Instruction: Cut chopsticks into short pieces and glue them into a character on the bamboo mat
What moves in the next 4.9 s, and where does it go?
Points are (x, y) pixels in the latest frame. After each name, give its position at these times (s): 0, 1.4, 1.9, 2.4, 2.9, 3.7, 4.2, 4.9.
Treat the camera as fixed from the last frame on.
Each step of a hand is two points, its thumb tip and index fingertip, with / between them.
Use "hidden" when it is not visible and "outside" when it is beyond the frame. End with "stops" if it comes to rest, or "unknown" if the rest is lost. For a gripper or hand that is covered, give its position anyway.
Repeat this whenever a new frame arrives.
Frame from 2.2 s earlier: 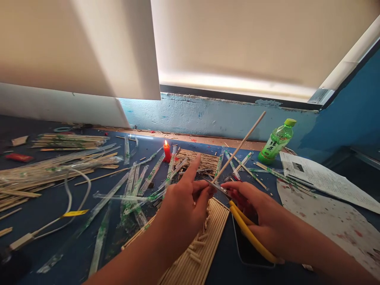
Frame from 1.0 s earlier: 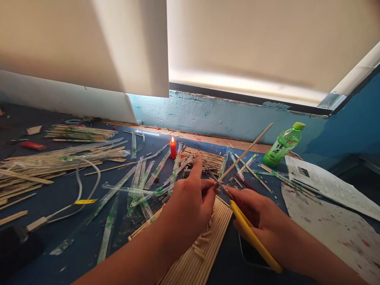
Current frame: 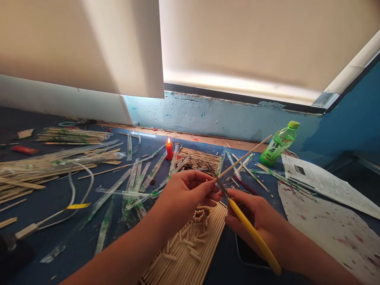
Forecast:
scissors with yellow and red handles: (236, 209) (237, 212) (239, 212) (238, 212) (240, 214) (239, 212) (237, 208) (262, 179)
wooden chopstick: (242, 158) (245, 163) (251, 164) (255, 165) (253, 164) (251, 164) (242, 158) (242, 155)
left hand: (218, 181)/(216, 184) (218, 183)/(219, 186) (221, 181)/(220, 184) (222, 184)/(223, 185) (222, 187)/(223, 189) (220, 187)/(222, 186) (217, 185)/(219, 192) (226, 184)/(223, 192)
right hand: (224, 221)/(226, 219) (228, 216)/(231, 221) (222, 222)/(223, 216) (222, 224)/(220, 213) (223, 220)/(219, 212) (224, 223)/(221, 212) (229, 220)/(225, 190) (261, 178)/(261, 169)

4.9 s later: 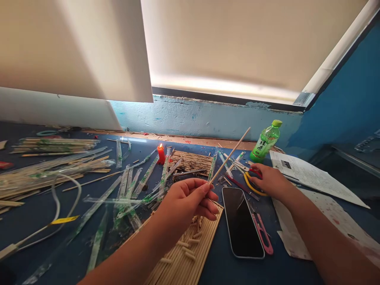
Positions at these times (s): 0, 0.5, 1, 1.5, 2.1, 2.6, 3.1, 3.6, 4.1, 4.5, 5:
scissors with yellow and red handles: (252, 176) (255, 171) (255, 171) (255, 171) (255, 171) (252, 176) (253, 171) (230, 210) (228, 210) (228, 212) (229, 206)
wooden chopstick: (230, 155) (255, 174) (261, 178) (246, 176) (247, 171) (237, 167) (225, 150) (241, 158) (236, 161) (233, 160) (230, 157)
left hand: (216, 183)/(214, 192) (222, 198)/(222, 215) (214, 182)/(220, 193) (223, 199)/(234, 216) (227, 201)/(232, 218) (222, 195)/(225, 207) (207, 180)/(211, 185) (210, 187)/(214, 202) (208, 190)/(214, 204) (206, 191)/(211, 204) (213, 181)/(215, 189)
right hand: (251, 175)/(251, 167) (236, 181)/(229, 186) (236, 185)/(228, 191) (230, 187)/(227, 198) (243, 176)/(227, 187) (251, 181)/(253, 173) (244, 182)/(241, 162) (224, 222)/(213, 190) (222, 220)/(212, 190) (221, 218)/(220, 221) (220, 211)/(219, 212)

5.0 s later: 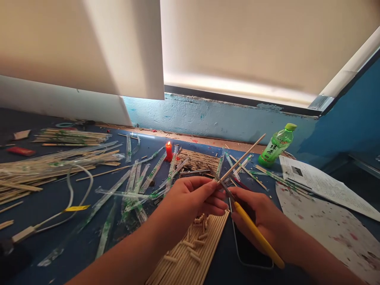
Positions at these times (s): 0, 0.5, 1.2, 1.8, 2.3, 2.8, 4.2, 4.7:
scissors with yellow and red handles: (240, 209) (241, 211) (241, 212) (240, 211) (238, 211) (259, 180) (272, 177) (272, 177)
wooden chopstick: (242, 158) (243, 159) (244, 161) (245, 163) (247, 162) (230, 153) (270, 180) (253, 183)
left hand: (223, 182)/(225, 191) (224, 186)/(225, 195) (225, 185)/(226, 193) (222, 186)/(224, 195) (224, 185)/(226, 196) (219, 180)/(219, 187) (226, 188)/(230, 200) (234, 199)/(233, 220)
right hand: (228, 214)/(228, 214) (228, 217)/(229, 217) (229, 215)/(229, 216) (230, 214)/(231, 216) (230, 218)/(230, 214) (255, 182)/(256, 170) (246, 184)/(240, 189) (237, 190)/(236, 196)

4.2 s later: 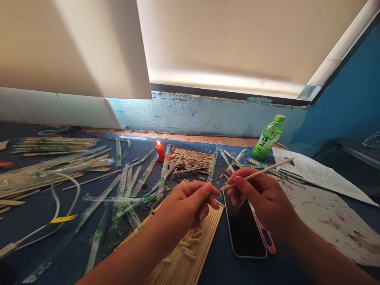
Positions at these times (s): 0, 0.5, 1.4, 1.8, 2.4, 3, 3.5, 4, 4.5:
scissors with yellow and red handles: (259, 169) (259, 169) (255, 179) (253, 178) (239, 196) (227, 205) (225, 206) (228, 206) (229, 206)
wooden chopstick: (257, 173) (241, 178) (233, 169) (220, 158) (214, 146) (227, 156) (228, 159) (227, 157) (225, 157)
left hand: (215, 185)/(220, 196) (223, 195)/(222, 216) (223, 197)/(226, 206) (218, 187)/(221, 193) (202, 177)/(205, 190) (202, 184)/(208, 184) (200, 186)/(209, 190) (206, 184)/(211, 191) (208, 178)/(209, 189)
right hand: (234, 179)/(229, 184) (226, 186)/(225, 192) (255, 174)/(255, 167) (254, 185)/(250, 172) (233, 205)/(223, 173) (219, 215)/(214, 185) (219, 216)/(212, 195) (222, 215)/(219, 209) (219, 217)/(213, 201)

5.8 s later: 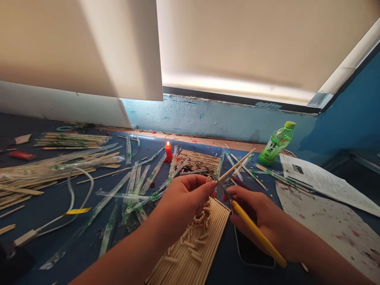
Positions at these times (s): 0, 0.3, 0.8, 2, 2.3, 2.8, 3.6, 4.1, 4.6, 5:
scissors with yellow and red handles: (239, 209) (238, 209) (240, 205) (270, 183) stops
wooden chopstick: (236, 165) (238, 167) (237, 162) (254, 182) (268, 207) (251, 189) (247, 193) (244, 194) (240, 199) (243, 194)
left hand: (221, 181)/(216, 192) (222, 183)/(217, 190) (219, 181)/(218, 193) (228, 198)/(225, 213) (222, 191)/(220, 207) (214, 229)/(201, 245) (203, 224)/(196, 243) (201, 224)/(199, 234) (194, 239)/(193, 246) (216, 215)/(213, 221)
right hand: (231, 222)/(228, 214) (228, 221)/(228, 216) (230, 220)/(225, 193) (241, 190)/(238, 190) (238, 201)/(231, 196) (235, 198)/(231, 198) (231, 201)/(226, 208) (231, 203)/(225, 212) (228, 208)/(223, 214) (235, 197)/(229, 209)

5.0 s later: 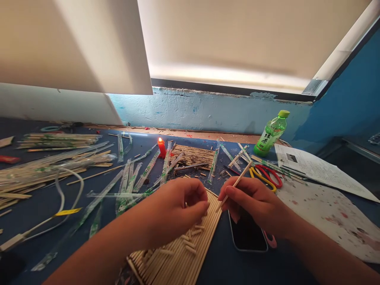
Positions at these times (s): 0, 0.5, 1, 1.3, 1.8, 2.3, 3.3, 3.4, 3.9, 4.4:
scissors with yellow and red handles: (262, 173) (262, 173) (262, 173) (262, 173) (262, 173) (262, 173) (257, 173) (257, 173) (239, 196) (226, 199)
wooden chopstick: (235, 185) (232, 185) (233, 184) (235, 182) (226, 171) (231, 177) (228, 176) (228, 175) (202, 151) (217, 159)
left hand: (208, 207)/(205, 214) (227, 202)/(219, 205) (229, 209)/(223, 211) (232, 210)/(226, 213) (229, 202)/(221, 202) (232, 207)/(227, 210) (221, 195)/(219, 200) (220, 194)/(218, 199) (206, 173)/(204, 178) (206, 183)/(210, 185)
right hand: (227, 189)/(222, 201) (223, 191)/(220, 200) (224, 190)/(224, 198) (225, 191)/(224, 199) (246, 164)/(247, 163) (226, 194)/(221, 195) (257, 176)/(257, 167) (259, 176)/(259, 162) (230, 204)/(222, 173) (228, 212)/(217, 181)

